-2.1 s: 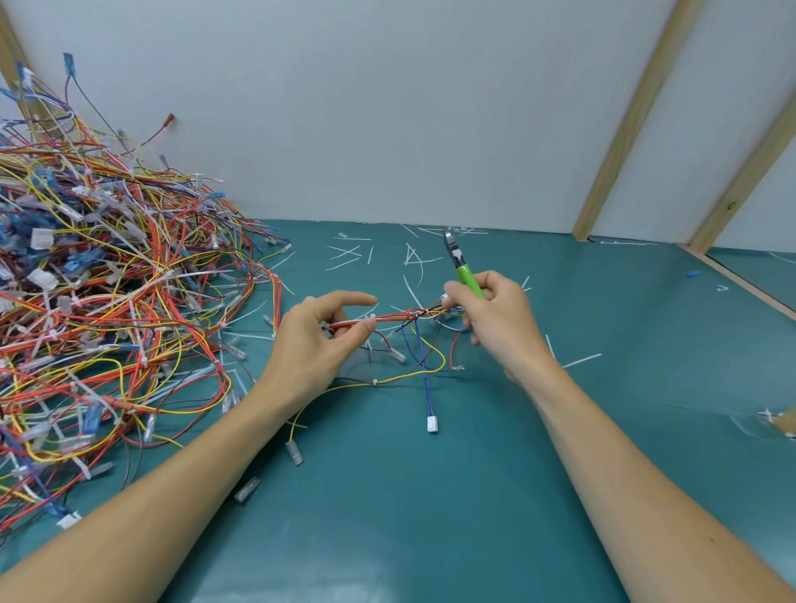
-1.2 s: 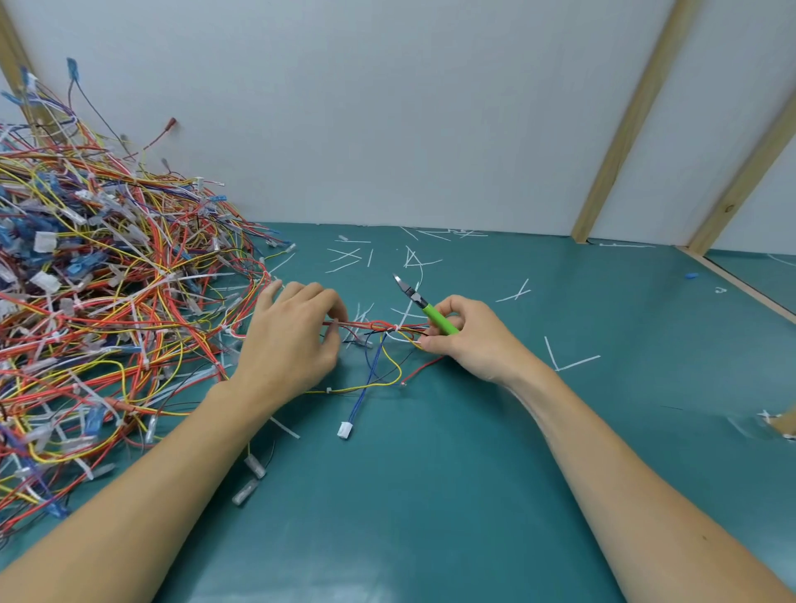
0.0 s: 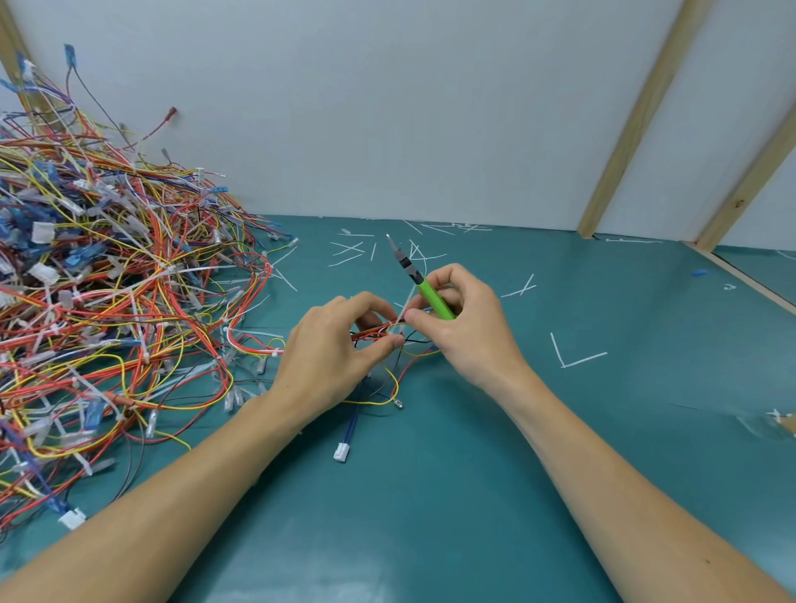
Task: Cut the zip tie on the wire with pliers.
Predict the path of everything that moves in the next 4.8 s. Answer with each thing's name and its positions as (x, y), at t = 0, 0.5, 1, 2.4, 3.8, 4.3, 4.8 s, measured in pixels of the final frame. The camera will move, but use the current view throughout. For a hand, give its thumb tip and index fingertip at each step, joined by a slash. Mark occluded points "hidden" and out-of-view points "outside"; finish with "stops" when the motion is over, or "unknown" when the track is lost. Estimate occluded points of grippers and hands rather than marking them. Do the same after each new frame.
green-handled cutting pliers: (424, 287) (426, 280) (432, 278) (439, 318) (441, 325) (441, 324) (448, 296)
zip-tied multicolored wire bundle: (367, 333) (366, 319) (369, 329) (355, 326) stops
left hand: (405, 337)/(393, 317) (403, 321)/(386, 308) (407, 326)/(405, 315) (390, 324)/(388, 322) (389, 328)/(387, 325) (389, 327)/(387, 324) (386, 320)/(382, 320)
right hand: (406, 314)/(422, 299) (404, 303)/(423, 285) (410, 303)/(424, 287) (426, 333)/(441, 324) (423, 338)/(449, 334) (424, 336)/(448, 331) (431, 300)/(457, 310)

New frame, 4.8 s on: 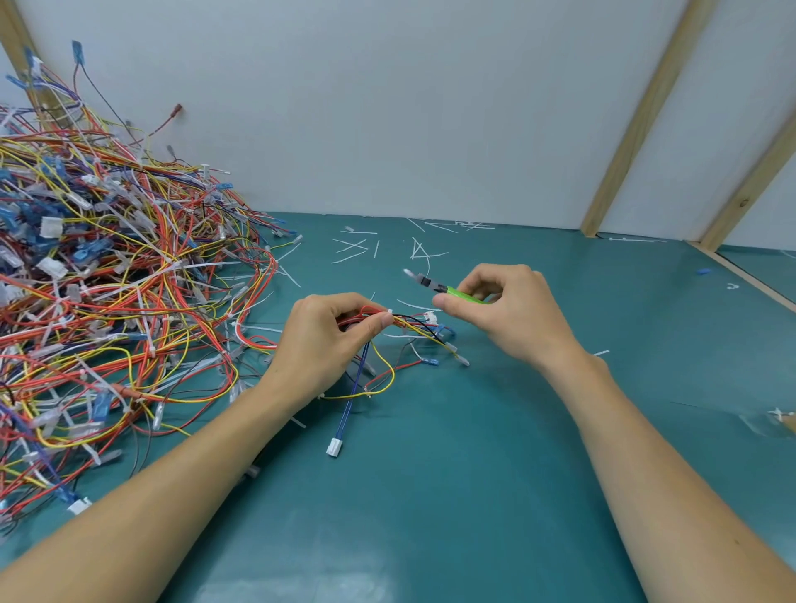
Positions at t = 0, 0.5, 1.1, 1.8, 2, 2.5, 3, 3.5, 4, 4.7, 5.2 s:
green-handled cutting pliers: (451, 292) (456, 269) (469, 286) (481, 275) (489, 265) (476, 264) (475, 269) (525, 244) (452, 254) (426, 292) (457, 268)
zip-tied multicolored wire bundle: (358, 318) (359, 313) (350, 304) (433, 314) (439, 310) (415, 332) (408, 336) (373, 315) (368, 312) (379, 321) (373, 319)
left hand: (389, 316)/(386, 316) (386, 316)/(394, 303) (371, 294)/(380, 283) (416, 341)/(448, 315) (418, 342)/(446, 316) (415, 320)/(424, 322) (418, 324)/(424, 325) (370, 306)/(378, 310) (382, 297)/(382, 329) (399, 320)/(385, 321) (390, 317)/(389, 334)
right hand: (434, 297)/(460, 307) (447, 270)/(455, 307) (463, 312)/(461, 315) (442, 291)/(450, 286) (447, 289)/(450, 276) (436, 297)/(428, 284) (426, 294)/(440, 283) (522, 233)/(496, 251) (455, 260)/(446, 263) (416, 336)/(422, 322) (450, 268)/(453, 292)

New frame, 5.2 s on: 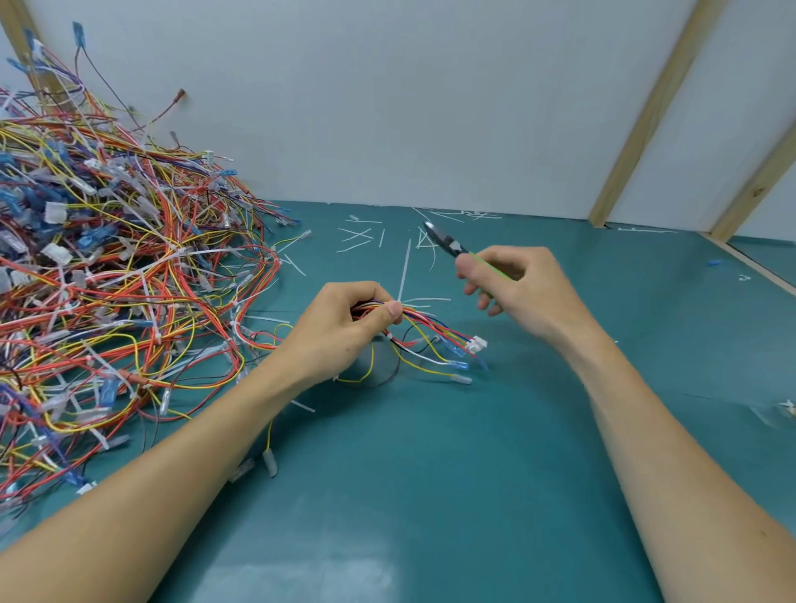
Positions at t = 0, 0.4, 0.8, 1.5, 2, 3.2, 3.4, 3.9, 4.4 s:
green-handled cutting pliers: (465, 256) (458, 297) (456, 297) (449, 300) (448, 299) (451, 308) (451, 307) (448, 290) (486, 254)
zip-tied multicolored wire bundle: (379, 307) (380, 309) (376, 307) (378, 307) (377, 307) (378, 313) (378, 313) (374, 305) (360, 286)
left hand: (397, 305)/(396, 323) (398, 307)/(395, 322) (396, 304)/(392, 318) (399, 307)/(395, 317) (398, 306)/(392, 316) (398, 310)/(391, 317) (398, 310)/(393, 319) (396, 302)/(390, 315) (379, 279)/(383, 279)
right hand: (459, 255)/(461, 280) (444, 308)/(450, 304) (444, 311)/(450, 301) (437, 315)/(444, 300) (434, 314)/(444, 299) (432, 318)/(437, 315) (432, 318)/(439, 316) (430, 297)/(442, 306) (481, 260)/(478, 281)

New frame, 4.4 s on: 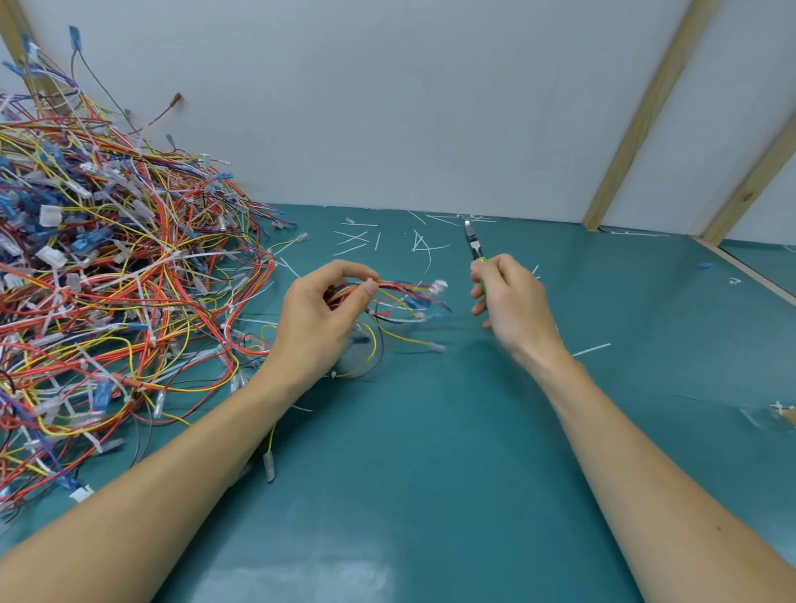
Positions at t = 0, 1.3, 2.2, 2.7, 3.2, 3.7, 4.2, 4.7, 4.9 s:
green-handled cutting pliers: (479, 257) (423, 341) stops
zip-tied multicolored wire bundle: (354, 290) (375, 290) (381, 283) (371, 301) (374, 306) (377, 310) (419, 303) (372, 270) (397, 288)
left hand: (373, 283)/(378, 282) (368, 292)/(380, 270) (380, 280)/(386, 278) (369, 280)/(379, 277) (365, 278)/(371, 278) (372, 282)/(377, 279) (403, 313)/(404, 333) (374, 278)/(380, 283) (406, 300)/(410, 294)
right hand: (474, 263)/(471, 284) (417, 272)/(409, 272) (423, 268)/(414, 259) (385, 306)/(393, 303) (411, 287)/(408, 298) (405, 287)/(399, 301) (442, 263)/(436, 262) (439, 255)/(396, 290) (409, 265)/(395, 296)

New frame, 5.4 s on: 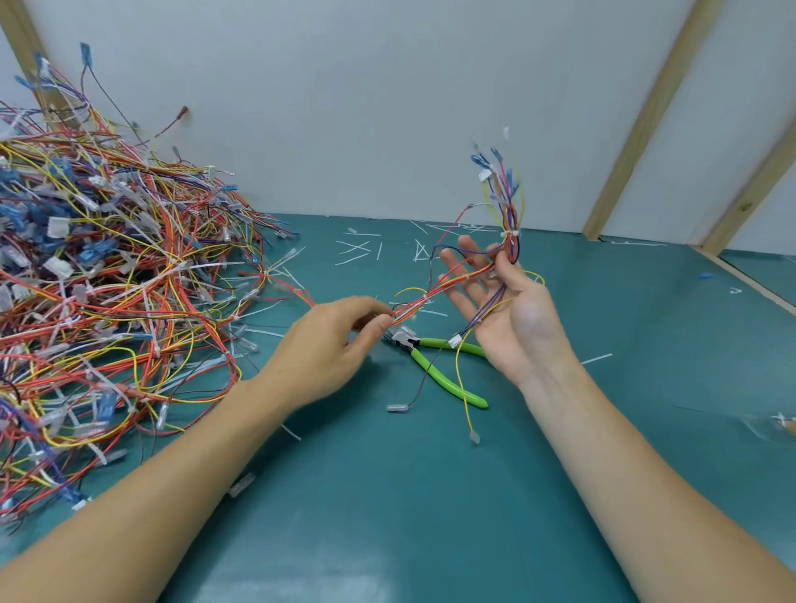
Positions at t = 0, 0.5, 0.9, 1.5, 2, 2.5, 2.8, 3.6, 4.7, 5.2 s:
zip-tied multicolored wire bundle: (435, 291) (447, 287) (396, 249) (435, 288) (468, 284) (442, 275) (467, 261) (464, 279) (460, 317) (375, 251)
left hand: (388, 316)/(393, 315) (416, 321)/(425, 323) (364, 274)/(381, 285) (373, 315)/(372, 311) (375, 341)/(387, 327) (354, 264)/(347, 281) (304, 304)/(289, 279) (373, 314)/(381, 305) (382, 285)/(410, 329) (378, 264)/(395, 267)
right hand: (489, 252)/(488, 252) (508, 240)/(469, 250) (492, 242)/(487, 250) (478, 246)/(458, 265) (519, 264)/(497, 272) (508, 264)/(485, 269) (528, 261)/(507, 262) (442, 265)/(424, 277) (392, 340)/(463, 355) (448, 266)/(402, 325)

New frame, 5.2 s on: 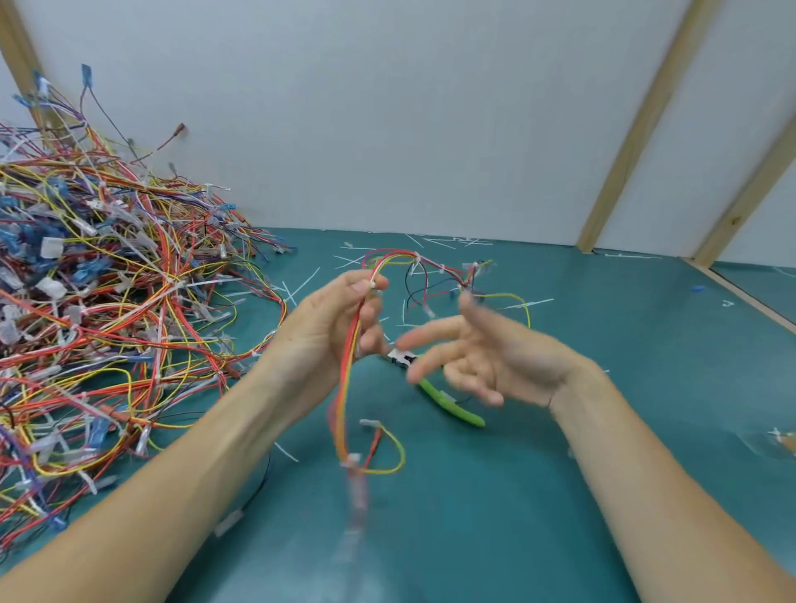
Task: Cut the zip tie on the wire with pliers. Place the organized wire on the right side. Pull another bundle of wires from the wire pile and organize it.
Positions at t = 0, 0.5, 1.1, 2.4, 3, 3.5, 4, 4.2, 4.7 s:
green-handled cutting pliers: (425, 380) (425, 380) (425, 380) (425, 380) (425, 380) (435, 368) (408, 365) stops
zip-tied multicolored wire bundle: (372, 280) (473, 318) (561, 284) (615, 287) (663, 314) (670, 309) stops
red and yellow wire bundle: (284, 311) (284, 311) (284, 311) (284, 311) (284, 311) (284, 311) (284, 311) (276, 318) (223, 257)
left hand: (374, 285)/(392, 288) (449, 356)/(465, 378) (575, 318)/(592, 328) (589, 396)/(602, 416) (531, 324)/(533, 332) (452, 378)/(427, 358) (364, 338)/(364, 334) (288, 315)/(262, 315) (266, 203)/(264, 219)
right hand: (444, 289)/(399, 346) (520, 219)/(488, 239) (532, 273)/(531, 280) (529, 268)/(565, 242) (576, 290)/(588, 282) (515, 301)/(532, 327) (428, 358)/(441, 361) (423, 341)/(438, 342) (428, 328)/(435, 347)

